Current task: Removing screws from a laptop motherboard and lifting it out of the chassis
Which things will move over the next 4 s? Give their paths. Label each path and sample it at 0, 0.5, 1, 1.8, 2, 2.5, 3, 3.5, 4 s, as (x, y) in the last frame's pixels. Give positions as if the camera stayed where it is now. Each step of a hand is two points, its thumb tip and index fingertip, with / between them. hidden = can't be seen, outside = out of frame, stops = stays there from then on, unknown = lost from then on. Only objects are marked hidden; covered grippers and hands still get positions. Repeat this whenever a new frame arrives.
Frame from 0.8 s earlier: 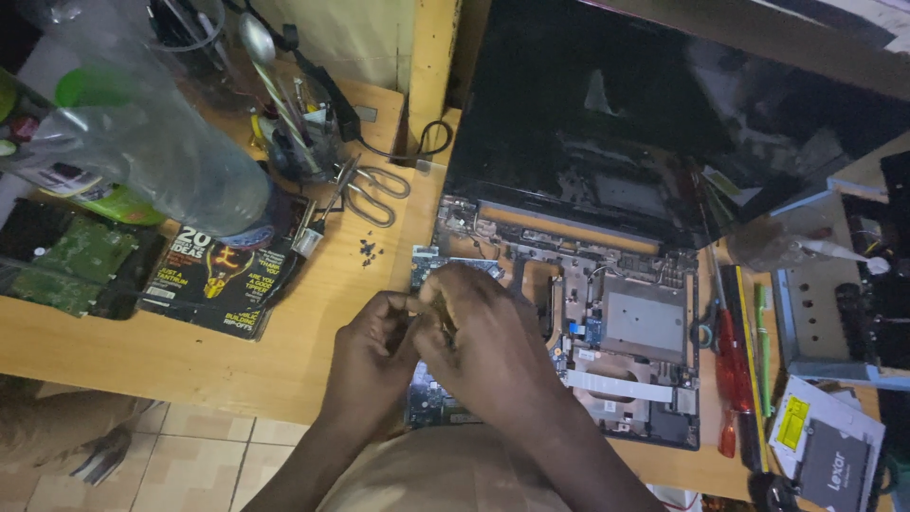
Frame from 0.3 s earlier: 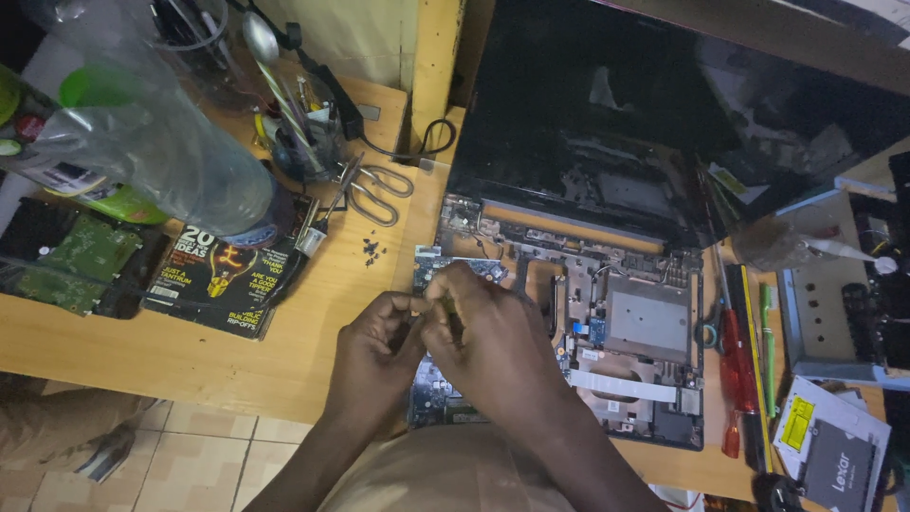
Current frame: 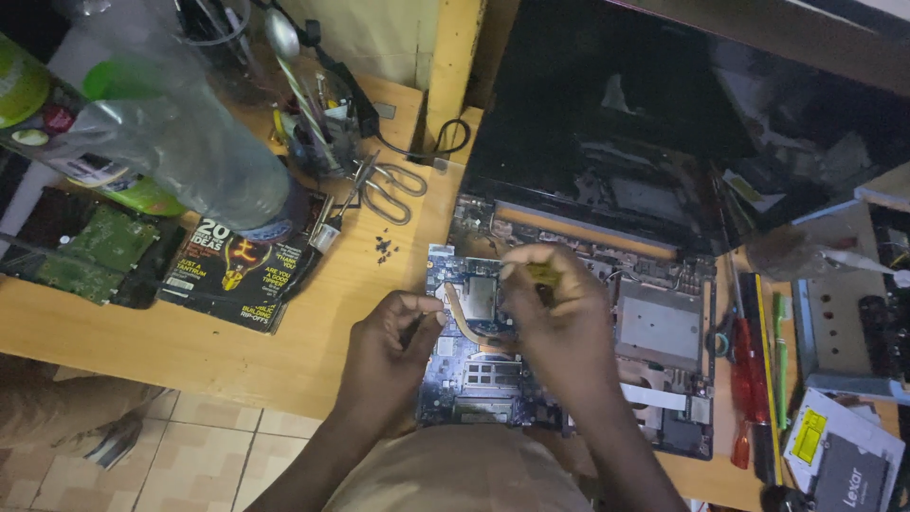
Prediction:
small yellow-handled screwdriver: (539, 276) (493, 305) (482, 307) (443, 307) (607, 300) (705, 358) (625, 322) (512, 271) (491, 263)
blue laptop motherboard with copper heat pipe: (483, 346) (483, 346) (483, 346) (477, 345) (480, 341) (486, 337) (478, 330) (470, 337) (462, 335)
left hand: (440, 317)/(440, 307) (442, 309)/(443, 308) (423, 302)/(442, 293) (425, 303)/(422, 272) (435, 299)/(426, 267) (451, 280)/(443, 279) (452, 260)/(454, 261) (452, 282)/(460, 257) (443, 288)/(452, 262)
right hand: (511, 272)/(502, 263) (474, 304)/(473, 314) (464, 310)/(458, 307) (450, 318)/(446, 305) (587, 303)/(585, 290) (680, 346)/(690, 343) (699, 334)/(690, 342) (505, 273)/(501, 279) (474, 262)/(482, 257)

